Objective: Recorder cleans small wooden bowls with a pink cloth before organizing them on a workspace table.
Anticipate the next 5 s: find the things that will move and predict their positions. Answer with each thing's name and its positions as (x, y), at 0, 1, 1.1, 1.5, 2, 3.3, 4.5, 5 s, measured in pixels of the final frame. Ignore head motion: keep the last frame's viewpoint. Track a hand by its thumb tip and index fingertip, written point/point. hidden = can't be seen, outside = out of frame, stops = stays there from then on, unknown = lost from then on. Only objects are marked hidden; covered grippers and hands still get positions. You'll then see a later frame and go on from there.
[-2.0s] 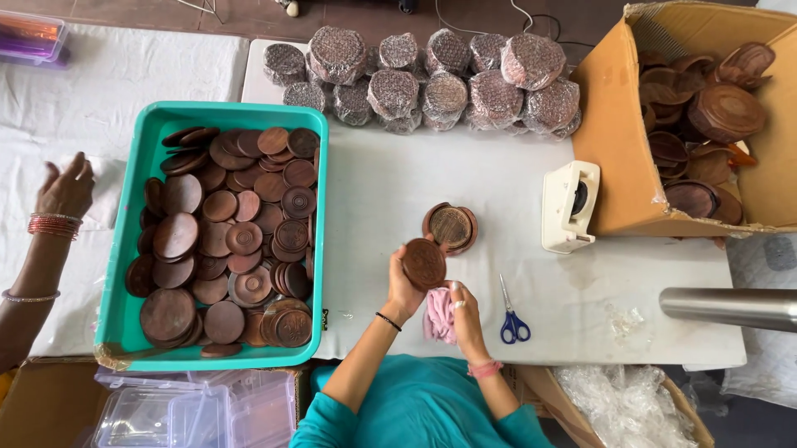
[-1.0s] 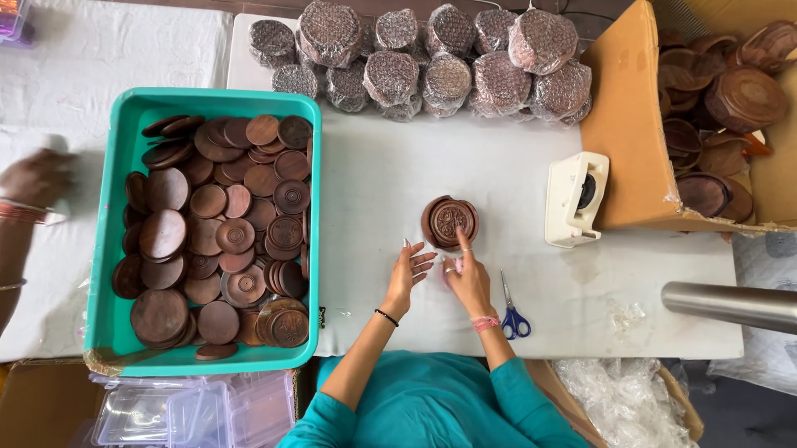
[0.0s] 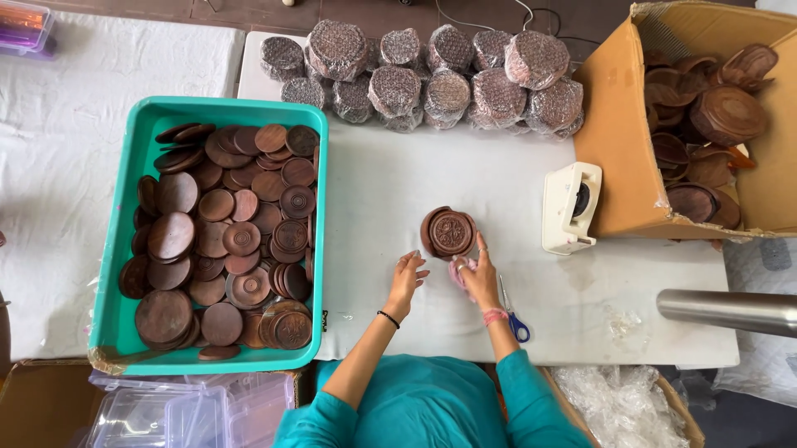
pink cloth: (461, 271) (455, 278) (457, 276) (466, 291) (465, 290) (461, 204) (453, 210) (441, 214)
carved wooden coaster: (451, 233) (435, 247) (441, 243) (436, 234) stops
round wooden coaster holder: (447, 234) (432, 246) (437, 242) stops
plain wooden coaster: (163, 316) (163, 316) (163, 316) (163, 316) (163, 316) (432, 225) (459, 214) (433, 211)
left hand: (417, 255)/(417, 253) (444, 274)/(414, 251) (446, 274)/(415, 250) (313, 240)/(281, 226) (256, 277)/(216, 267) (420, 220)/(440, 216) (422, 204)/(463, 196) (408, 206)/(444, 196)
right hand: (457, 260)/(481, 233) (447, 265)/(457, 239) (452, 259)/(461, 238) (474, 271)/(472, 274) (477, 267)/(470, 269) (440, 228)/(439, 198) (438, 235)/(430, 207) (438, 244)/(422, 218)

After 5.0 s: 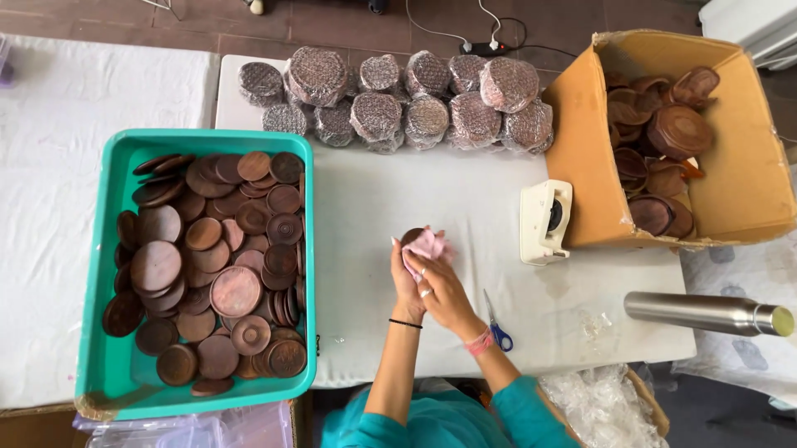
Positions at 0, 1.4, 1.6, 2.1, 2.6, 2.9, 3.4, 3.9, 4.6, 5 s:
pink cloth: (425, 248) (477, 254) (476, 275) (492, 276) (472, 312) (501, 358) (497, 340) (453, 290) (493, 322) (490, 278)
carved wooden coaster: (419, 258) (419, 258) (419, 258) (419, 258) (419, 258) (426, 262) (423, 261) (372, 253) (432, 259) (431, 260)
plain wooden coaster: (417, 246) (470, 274) (462, 267) (474, 274) (460, 283) (492, 328) (486, 308) (435, 267) hidden hidden
left hand: (391, 239)/(426, 227) (456, 251)/(461, 250) (433, 259)/(444, 271) (457, 256)/(458, 275) (424, 278)/(419, 271) (424, 283)/(402, 255) (425, 269)/(450, 257) (406, 271)/(353, 233) (452, 281)/(426, 239) (436, 277)/(393, 252)
right hand: (423, 278)/(406, 252) (477, 241)/(470, 248) (480, 259)/(472, 260) (496, 251)/(486, 268) (476, 294)/(469, 301) (508, 333)/(499, 340) (504, 320)/(497, 325) (456, 273)/(453, 279) (490, 312)/(495, 318) (485, 284)/(492, 268)

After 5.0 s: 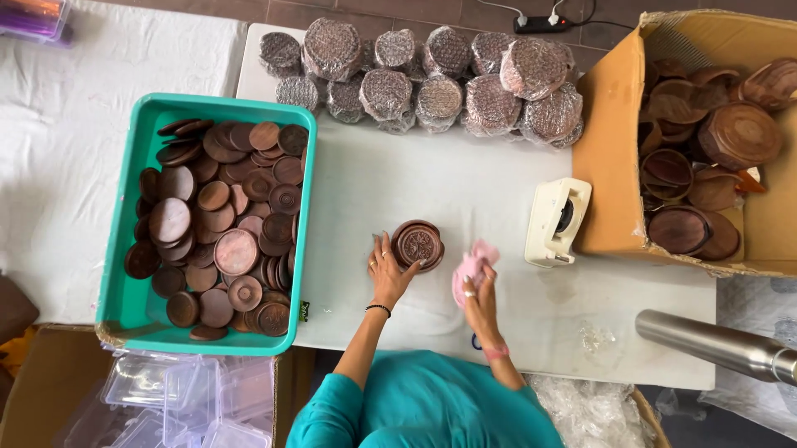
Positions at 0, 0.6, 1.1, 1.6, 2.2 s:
pink cloth: (471, 271) (439, 229) (453, 250) (452, 257) (430, 251)
carved wooden coaster: (418, 246) (416, 249) (426, 255) (442, 287) hidden
round wooden coaster holder: (417, 246) (414, 249) (431, 256) (438, 289) (430, 237)
left hand: (420, 264)/(381, 234) (417, 265)/(387, 239) (433, 264)/(420, 235) (432, 277)/(434, 258) (408, 242)/(431, 235)
right hand: (463, 277)/(475, 263) (441, 250)/(442, 239) (448, 252)/(450, 244) (446, 230)/(443, 236) (423, 275)/(412, 258)

